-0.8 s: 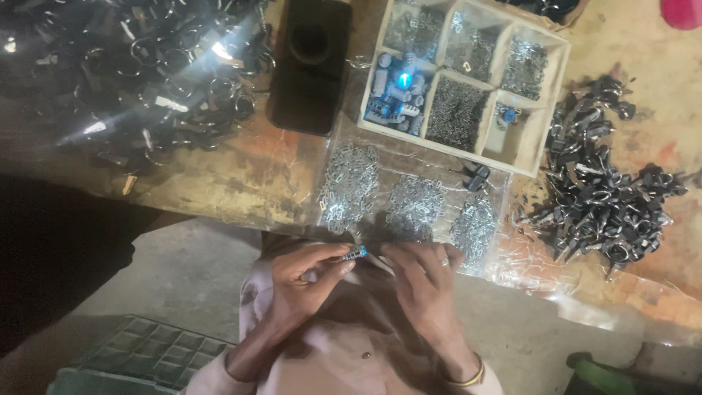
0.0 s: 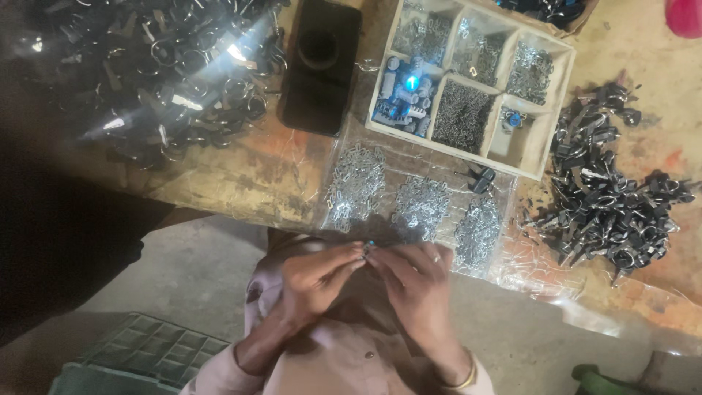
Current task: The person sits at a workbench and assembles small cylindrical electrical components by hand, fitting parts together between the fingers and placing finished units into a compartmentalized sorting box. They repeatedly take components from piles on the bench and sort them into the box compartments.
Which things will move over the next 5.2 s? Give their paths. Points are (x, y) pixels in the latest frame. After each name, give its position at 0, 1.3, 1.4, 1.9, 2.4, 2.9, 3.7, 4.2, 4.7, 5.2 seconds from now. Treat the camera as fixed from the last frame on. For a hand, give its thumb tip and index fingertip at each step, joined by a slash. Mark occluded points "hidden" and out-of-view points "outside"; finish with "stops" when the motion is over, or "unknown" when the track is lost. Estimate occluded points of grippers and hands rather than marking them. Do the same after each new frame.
small grey cylinder with blue cap: (367, 249) (380, 251) (376, 254) (366, 252) (368, 250) (388, 251) (379, 257) stops
left hand: (354, 262)/(356, 247) (368, 266)/(370, 250) (366, 268)/(368, 251) (355, 264)/(357, 247) (357, 261)/(358, 245) (373, 264)/(377, 247) (366, 267)/(368, 251) stops
right hand: (374, 264)/(374, 251) (388, 264)/(392, 255) (384, 266)/(387, 253) (382, 263)/(396, 236) (395, 266)/(398, 256) (396, 264)/(408, 245) (420, 271)/(444, 249) (419, 280)/(445, 252) (447, 248)/(451, 241) (421, 278)/(427, 267)

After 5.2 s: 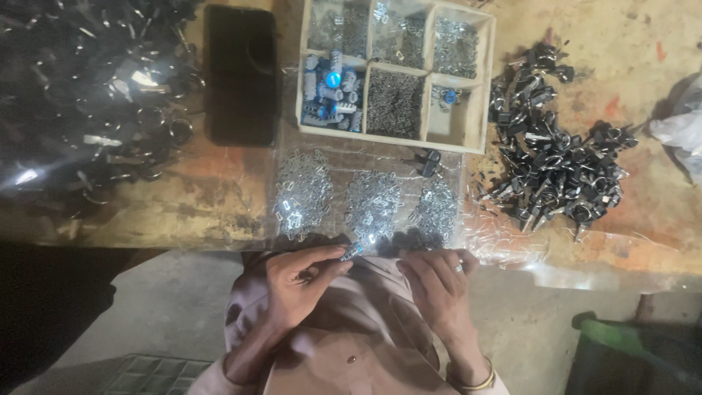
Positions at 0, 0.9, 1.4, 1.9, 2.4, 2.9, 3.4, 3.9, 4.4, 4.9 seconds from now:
left hand: (344, 265)/(341, 249) (346, 263)/(347, 246) (352, 271)/(350, 255) (348, 264)/(344, 248) (346, 264)/(347, 248) (346, 264)/(344, 249) (346, 266)/(341, 251) (347, 264)/(343, 248) (346, 262)/(344, 247) (356, 279)/(357, 265)
right hand: (401, 266)/(404, 254) (366, 262)/(380, 243) (401, 260)/(413, 234) (381, 263)/(382, 252) (367, 262)/(379, 248) (409, 222)/(415, 199) (398, 261)/(419, 228) (393, 270)/(396, 264) (366, 261)/(377, 241) (363, 281)/(369, 267)

